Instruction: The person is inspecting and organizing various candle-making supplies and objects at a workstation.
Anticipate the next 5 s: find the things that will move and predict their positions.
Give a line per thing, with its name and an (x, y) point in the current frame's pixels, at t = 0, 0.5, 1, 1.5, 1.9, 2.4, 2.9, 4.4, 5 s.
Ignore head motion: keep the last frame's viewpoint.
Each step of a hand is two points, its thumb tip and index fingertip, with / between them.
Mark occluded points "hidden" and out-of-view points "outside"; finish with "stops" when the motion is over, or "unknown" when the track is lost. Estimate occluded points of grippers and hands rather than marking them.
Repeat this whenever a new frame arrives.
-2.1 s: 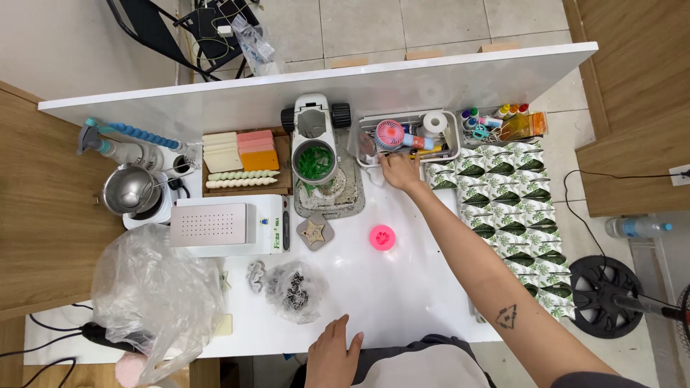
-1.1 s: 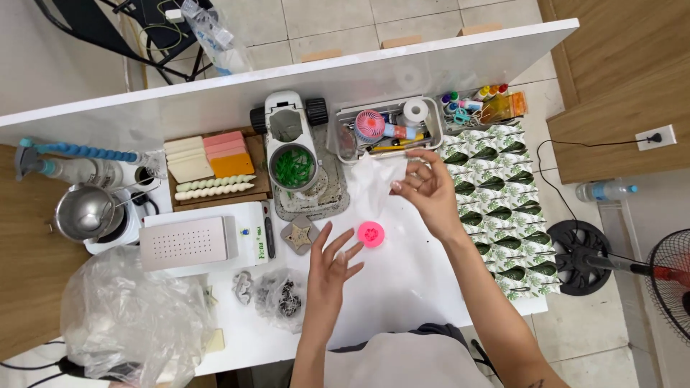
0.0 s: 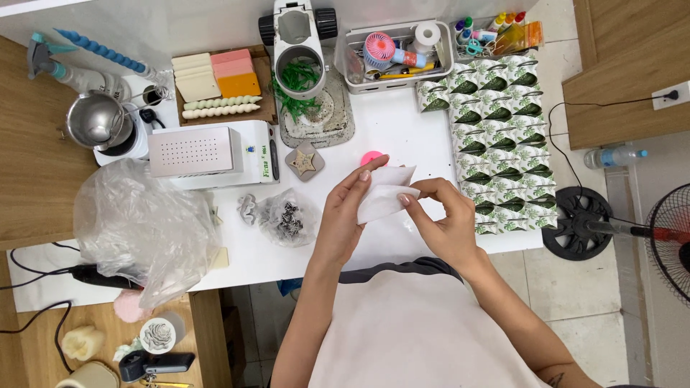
white tissue: (386, 194) (394, 192) (370, 191) (301, 217) (280, 234) (279, 234) (324, 215) (349, 177) (365, 189)
left hand: (367, 175)/(384, 159) (409, 203)/(389, 167) (352, 189)/(364, 182) (285, 230)/(300, 219) (257, 249)/(229, 235) (268, 243)/(254, 228) (310, 223)/(304, 207) (332, 181)/(347, 192) (320, 182)/(337, 174)
right hand: (404, 197)/(411, 192) (413, 181)/(425, 185) (400, 175)/(407, 178) (301, 232)/(300, 235) (289, 245)/(295, 246) (289, 239)/(301, 208) (332, 206)/(338, 203) (350, 198)/(355, 195) (363, 191)/(360, 176)

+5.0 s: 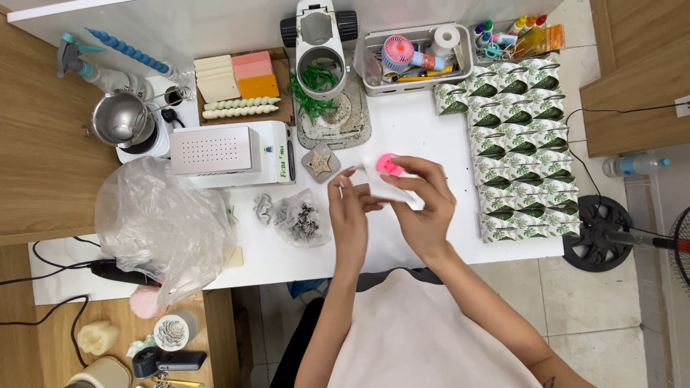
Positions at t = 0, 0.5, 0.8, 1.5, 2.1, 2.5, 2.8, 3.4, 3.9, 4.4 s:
white tissue: (388, 188) (381, 194) (393, 195) (392, 194) (394, 201) (399, 204) (393, 204) (375, 226) (358, 234) (403, 136)
left hand: (343, 179)/(358, 172) (366, 185)/(382, 184) (372, 190)/(394, 181) (376, 192)/(388, 180) (381, 204)/(377, 202) (381, 207)/(388, 223) (371, 209)/(380, 234) (372, 218)/(370, 236) (359, 214)/(356, 240) (330, 210)/(338, 227)
right hand: (387, 190)/(386, 174) (386, 216)/(385, 202) (398, 193)/(399, 186) (414, 182)/(411, 184) (391, 198)/(379, 209) (392, 201)/(380, 218) (396, 200)/(390, 223) (380, 216)/(383, 232) (373, 227)/(379, 246) (414, 142)/(417, 142)

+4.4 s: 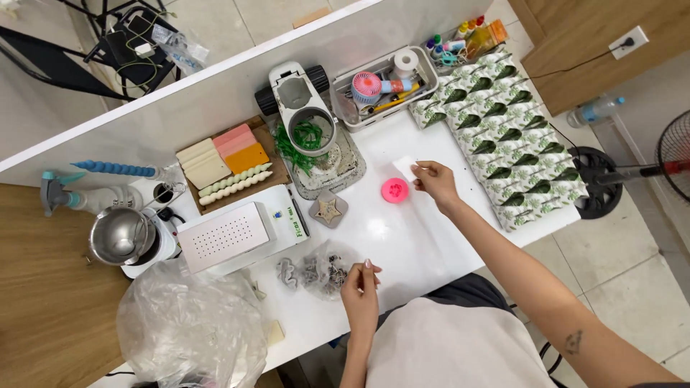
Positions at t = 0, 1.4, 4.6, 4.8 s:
white tissue: (405, 167) (377, 113) stops
small clear bag of metal pieces: (328, 272) (328, 272) (381, 217) (368, 158)
left hand: (368, 262)/(379, 275) (400, 232)/(409, 242) outside outside
right hand: (413, 167)/(414, 165) (390, 163)/(402, 142) (380, 202)/(370, 193) (380, 152)/(373, 137)

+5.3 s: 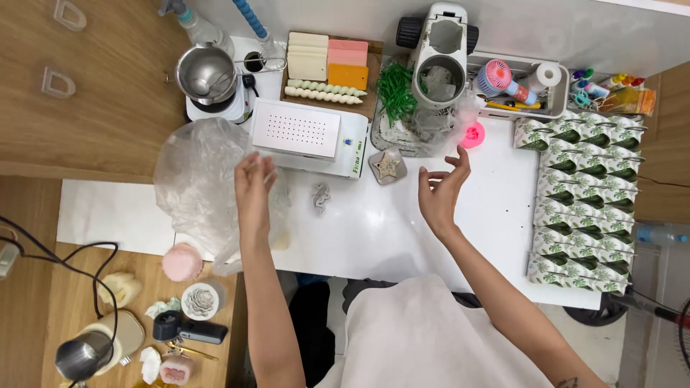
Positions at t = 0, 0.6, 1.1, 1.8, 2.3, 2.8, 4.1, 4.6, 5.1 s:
large translucent plastic bag: (213, 191) (213, 191) (213, 191) (223, 184) (164, 181) (80, 234) (170, 252) (170, 249) (169, 246)
pale green star-shaped wax piece: (283, 199) (283, 199) (283, 199) (283, 199) (283, 199) (283, 199) (356, 203) (460, 189) (460, 200)
left hand: (259, 161)/(259, 154) (247, 123)/(252, 129) (232, 192)/(184, 170) (178, 189)/(177, 181) (81, 187)/(100, 182) outside (85, 300)/(86, 301) unknown
right hand: (420, 171)/(453, 146) (370, 153)/(378, 152) (368, 171)/(384, 158) (383, 196)/(387, 184) (399, 218)/(396, 214) (361, 232)/(359, 221) (370, 203)/(351, 205) (453, 202)/(480, 192) (379, 246)/(384, 235)

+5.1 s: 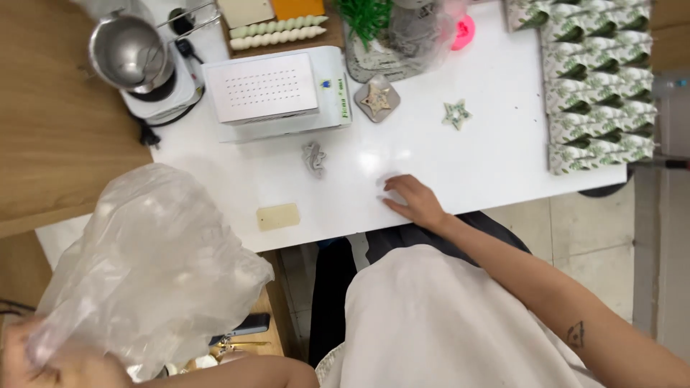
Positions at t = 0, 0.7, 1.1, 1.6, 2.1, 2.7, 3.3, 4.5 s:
large translucent plastic bag: (156, 269) (162, 245) (183, 235) (203, 214) (207, 202) (218, 213) (172, 219) (172, 219)
cream rectangular wax tablet: (278, 217) (278, 217) (282, 227) (358, 80) outside outside stops
left hand: (62, 335)/(76, 336) (91, 321)/(85, 303) (117, 297)/(115, 276) (137, 250)/(135, 238) (137, 200)/(133, 188) (182, 189)/(137, 173) (278, 187)/(265, 184) (479, 264)/(469, 252)
right hand: (387, 196)/(390, 184) (295, 216)/(275, 206) (301, 228)/(290, 220) (371, 93)/(368, 70) outside (361, 80)/(373, 83) (517, 211)/(520, 216) (494, 184)/(476, 177)

